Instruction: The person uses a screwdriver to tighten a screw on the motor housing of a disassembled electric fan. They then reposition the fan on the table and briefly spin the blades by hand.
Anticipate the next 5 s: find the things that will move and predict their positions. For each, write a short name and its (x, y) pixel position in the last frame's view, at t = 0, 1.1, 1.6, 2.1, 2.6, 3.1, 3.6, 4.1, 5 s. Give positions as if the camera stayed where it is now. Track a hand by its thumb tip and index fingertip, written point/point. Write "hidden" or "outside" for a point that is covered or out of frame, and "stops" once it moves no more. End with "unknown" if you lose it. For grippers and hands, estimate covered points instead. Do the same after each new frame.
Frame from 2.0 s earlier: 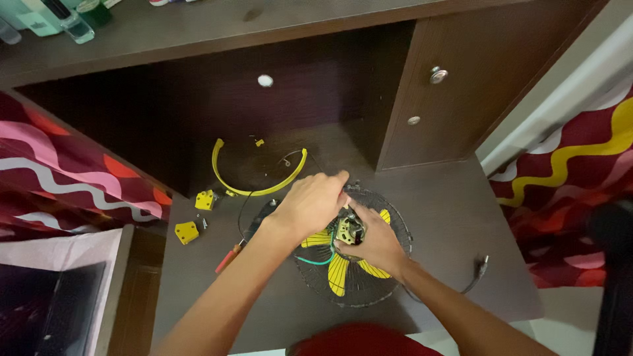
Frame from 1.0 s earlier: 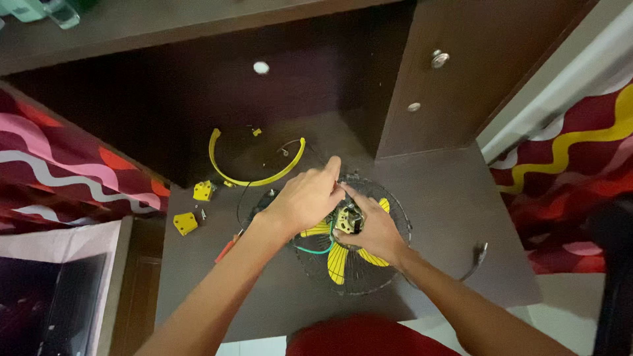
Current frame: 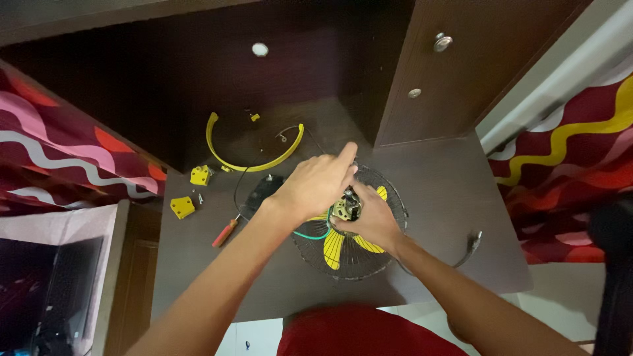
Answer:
left hand: (354, 171)/(344, 160) (350, 169)/(332, 169) (348, 168)/(331, 161) (342, 172)/(332, 168) (344, 181)/(342, 156) (344, 176)/(335, 166) (337, 184)/(343, 160) (346, 176)/(333, 173) (341, 177)/(334, 168)
right hand: (333, 225)/(343, 183) (333, 225)/(346, 176) (333, 223)/(345, 174) (333, 225)/(346, 174) (334, 225)/(344, 172) (334, 225)/(347, 178) (334, 225)/(345, 174) stops

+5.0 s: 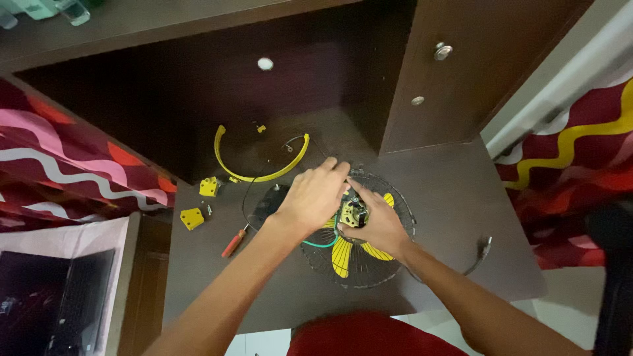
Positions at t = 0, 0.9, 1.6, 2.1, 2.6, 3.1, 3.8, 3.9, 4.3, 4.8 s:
left hand: (345, 185)/(338, 176) (343, 182)/(336, 175) (343, 188)/(342, 164) (352, 181)/(334, 177) (354, 185)/(351, 168) (361, 178)/(348, 170) (343, 181)/(335, 178) (346, 182)/(335, 180) (342, 184)/(337, 176) (355, 181)/(342, 178)
right hand: (338, 232)/(350, 177) (341, 232)/(352, 179) (338, 231)/(350, 177) (337, 231)/(353, 184) (339, 232)/(349, 194) (337, 232)/(348, 195) (338, 233)/(348, 181) (338, 232)/(350, 181) (338, 232)/(349, 180) (337, 234)/(347, 191)

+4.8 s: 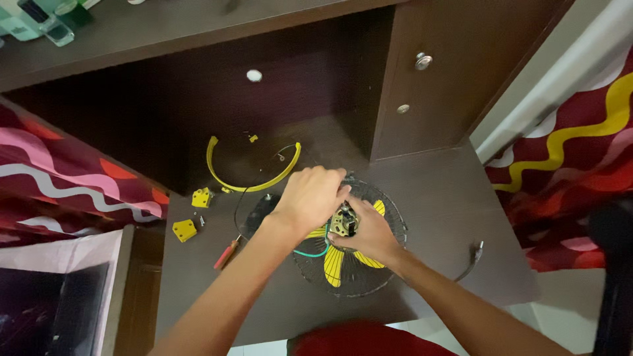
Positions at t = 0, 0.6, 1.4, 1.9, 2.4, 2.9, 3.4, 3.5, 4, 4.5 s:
left hand: (347, 189)/(334, 186) (347, 191)/(343, 176) (342, 193)/(336, 166) (344, 184)/(332, 179) (339, 188)/(328, 177) (346, 188)/(337, 173) (348, 186)/(331, 184) (349, 184)/(333, 180) (344, 186)/(333, 176) (349, 189)/(339, 170)

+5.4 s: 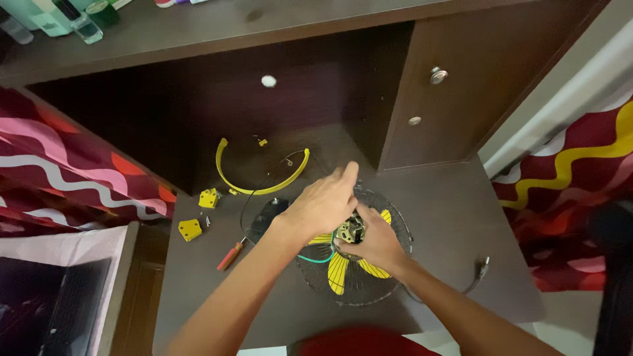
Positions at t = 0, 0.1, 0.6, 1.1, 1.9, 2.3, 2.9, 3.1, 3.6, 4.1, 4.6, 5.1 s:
left hand: (355, 200)/(348, 177) (356, 199)/(350, 180) (351, 189)/(333, 190) (349, 198)/(341, 187) (352, 199)/(345, 182) (358, 201)/(341, 184) (353, 193)/(340, 189) (356, 195)/(339, 193) (350, 200)/(340, 188) (355, 197)/(344, 177) (359, 190)/(342, 195) (355, 197)/(350, 189)

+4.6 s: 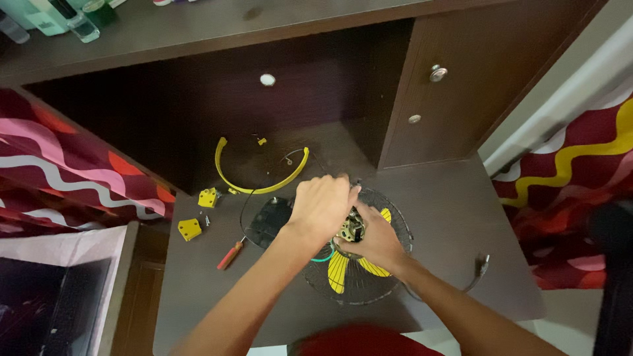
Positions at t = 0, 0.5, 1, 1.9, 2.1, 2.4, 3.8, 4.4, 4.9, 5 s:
left hand: (359, 188)/(342, 194) (355, 195)/(351, 188) (356, 190)/(344, 200) (359, 192)/(351, 181) (361, 199)/(355, 178) (358, 193)/(352, 183) (352, 190)/(339, 190) (350, 201)/(343, 188) (354, 191)/(341, 188) (353, 186)/(337, 189)

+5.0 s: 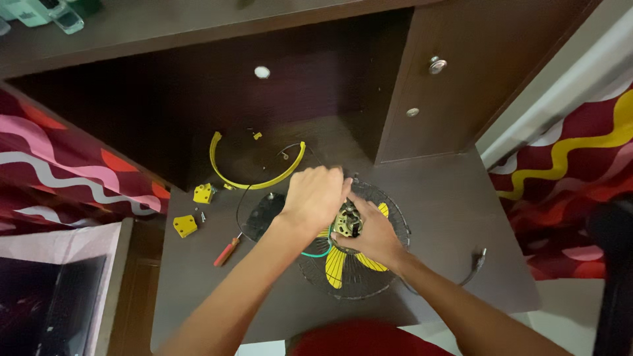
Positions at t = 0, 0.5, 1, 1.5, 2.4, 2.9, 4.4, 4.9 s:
small screwdriver: hidden (341, 190) hidden hidden hidden hidden (332, 206) (329, 205)
left hand: (351, 181)/(335, 184) (343, 193)/(336, 181) (350, 189)/(335, 177) (350, 193)/(345, 177) (353, 195)/(352, 182) (354, 187)/(337, 189) (328, 201)/(311, 203) (328, 199)/(313, 201)
right hand: (334, 240)/(346, 192) (334, 239)/(347, 188) (335, 241)/(348, 196) (335, 239)/(348, 192) (336, 239)/(349, 198) (335, 239)/(349, 191) (348, 220)/(354, 189) (359, 207)/(359, 200)

